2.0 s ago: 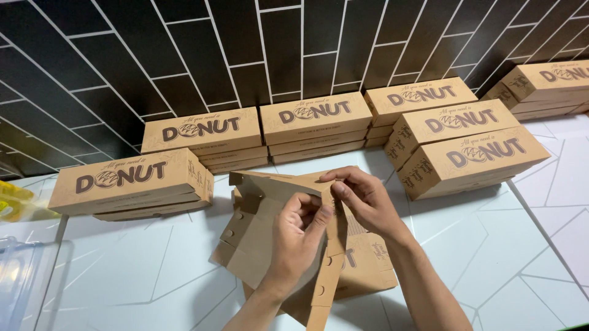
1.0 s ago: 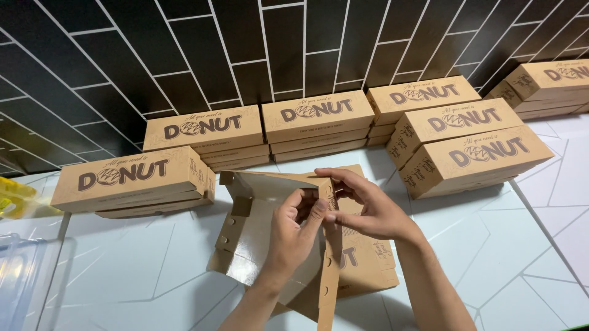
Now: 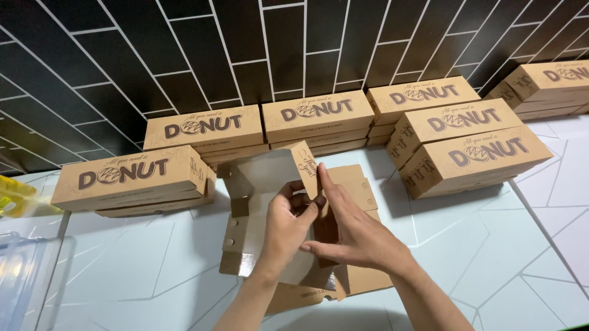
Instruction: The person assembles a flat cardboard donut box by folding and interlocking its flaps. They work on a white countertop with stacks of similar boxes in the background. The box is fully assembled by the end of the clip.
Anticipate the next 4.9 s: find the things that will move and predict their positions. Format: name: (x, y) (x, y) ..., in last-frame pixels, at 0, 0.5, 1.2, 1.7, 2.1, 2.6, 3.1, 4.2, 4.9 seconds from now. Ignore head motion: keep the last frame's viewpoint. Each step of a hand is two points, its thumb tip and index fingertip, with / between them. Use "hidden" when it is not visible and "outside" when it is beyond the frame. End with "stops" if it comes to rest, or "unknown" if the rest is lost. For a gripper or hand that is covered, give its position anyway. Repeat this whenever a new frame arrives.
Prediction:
brown cardboard donut box: (278, 216) (273, 208) (276, 212) (283, 235) (287, 215) (284, 217) (292, 215) stops
left hand: (326, 199)/(315, 186) (297, 192)/(293, 182) (308, 193)/(298, 179) (326, 209)/(322, 204) (316, 207)/(315, 200) (314, 215)/(314, 209) (318, 231)/(318, 223) (314, 226)/(319, 222) (336, 224)/(335, 206)
right hand: (302, 250)/(318, 160) (323, 228)/(315, 173) (339, 191)/(335, 190) (336, 194)/(331, 190) (334, 197)/(329, 187) (332, 201)/(329, 189) (336, 206)/(343, 160) (335, 206)/(330, 187) (347, 185)/(335, 190)

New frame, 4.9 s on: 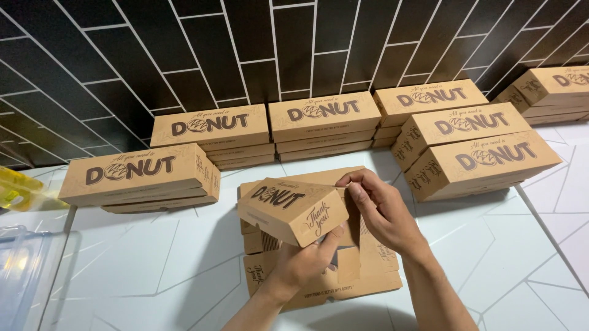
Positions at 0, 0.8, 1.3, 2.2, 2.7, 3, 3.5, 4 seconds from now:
brown cardboard donut box: (299, 214) (294, 203) (293, 206) (292, 194) (296, 183) (291, 189) stops
left hand: (341, 223)/(339, 205) (325, 211)/(332, 237) (369, 265)/(364, 216) (360, 241)/(350, 206) (349, 238)/(339, 222) (336, 212)/(329, 196) (336, 209)/(326, 184) (348, 185)/(316, 202)
right hand: (353, 185)/(340, 189) (331, 223)/(339, 160) (336, 226)/(350, 153) (344, 214)/(346, 160) (351, 204)/(356, 148) (342, 206)/(349, 168) (346, 197)/(344, 205) (341, 203)/(337, 205)

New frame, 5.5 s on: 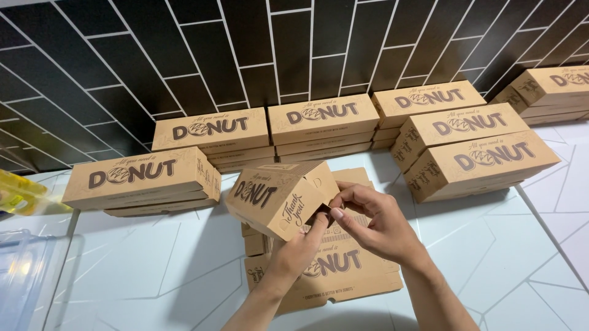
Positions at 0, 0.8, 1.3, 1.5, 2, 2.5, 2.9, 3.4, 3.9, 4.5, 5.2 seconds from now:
brown cardboard donut box: (283, 198) (282, 196) (283, 195) (282, 194) (281, 196) (281, 196) (283, 196) (295, 200) (299, 200) (300, 194) (302, 190)
left hand: (323, 212)/(321, 191) (326, 203)/(318, 190) (325, 204)/(307, 189) (322, 202)/(309, 188) (326, 205)/(318, 192) (329, 207)/(318, 187) (330, 208)/(320, 188) (342, 222)/(334, 196) (339, 221)/(335, 199) (330, 212)/(311, 243) (309, 222)/(304, 227)
right hand: (333, 212)/(332, 213) (339, 209)/(333, 208) (339, 215)/(330, 205) (336, 213)/(329, 200) (340, 210)/(330, 198) (339, 214)/(330, 201) (339, 214)/(336, 200) (343, 196)/(338, 169) (343, 197)/(340, 179) (337, 212)/(338, 167) (372, 182)/(376, 144)

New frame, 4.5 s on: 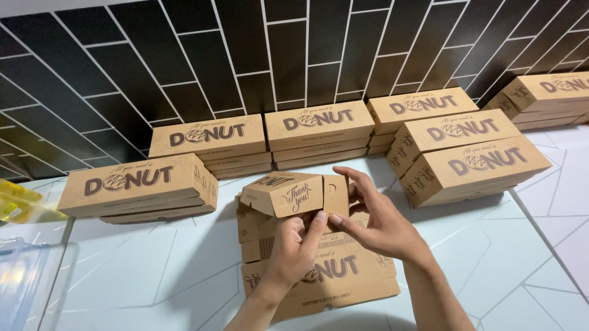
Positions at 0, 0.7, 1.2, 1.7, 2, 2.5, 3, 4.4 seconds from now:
brown cardboard donut box: (296, 198) (298, 194) (332, 196) (280, 222) (293, 228) (298, 230) (303, 229) (311, 230)
left hand: (326, 216)/(308, 246) (306, 225)/(300, 231) (259, 218)/(251, 179) (228, 219)/(229, 187) (277, 213)/(273, 196) (311, 239)/(301, 200) (304, 234)/(311, 220) (306, 239)/(311, 225)
right hand: (333, 215)/(334, 170) (367, 186)/(371, 148) (404, 169)/(385, 163) (344, 228)/(367, 257) (322, 247)/(315, 220) (337, 220)/(330, 228) (318, 226)/(318, 231) (320, 233)/(326, 251)

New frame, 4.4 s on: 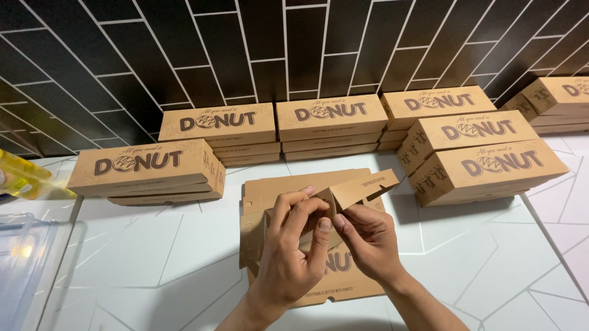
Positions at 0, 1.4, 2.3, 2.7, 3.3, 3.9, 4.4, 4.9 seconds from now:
brown cardboard donut box: (327, 213) (332, 221) (345, 233) (341, 235) (340, 235) (346, 221) (351, 198) (369, 180)
left hand: (324, 221)/(328, 208) (321, 213)/(313, 190) (337, 216)/(346, 186) (333, 231)/(351, 186) (328, 229)/(351, 186) (308, 204)/(326, 184) (322, 218)/(314, 184) (317, 206)/(314, 194)
right hand: (335, 217)/(339, 236) (324, 221)/(325, 232) (355, 197)/(355, 219) (352, 201)/(359, 228) (356, 199)/(335, 211) (366, 193)/(371, 218) (351, 196)/(345, 191) (347, 205)/(356, 185)

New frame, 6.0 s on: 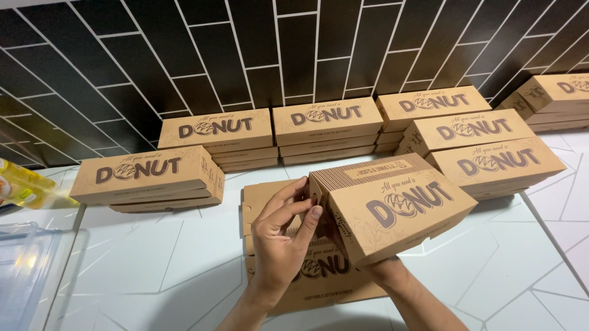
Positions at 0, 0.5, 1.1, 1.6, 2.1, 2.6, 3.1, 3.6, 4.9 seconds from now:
brown cardboard donut box: (387, 207) (357, 212) (352, 209) (351, 206) (352, 206) (346, 200) (333, 184) (331, 185) (337, 201)
left hand: (318, 211)/(318, 202) (320, 213)/(300, 170) (317, 203)/(325, 184) (321, 210)/(326, 189) (324, 210)/(327, 187) (327, 219)/(315, 175) (313, 204)/(286, 180) (315, 216)/(299, 204) (302, 222)/(303, 219)
right hand: (323, 227)/(326, 206) (323, 242)/(327, 206) (329, 216)/(332, 198) (333, 217)/(328, 214) (333, 217)/(327, 222) (344, 204)/(342, 228) (315, 222)/(310, 207) (325, 222)/(321, 196) (321, 224)/(316, 215)

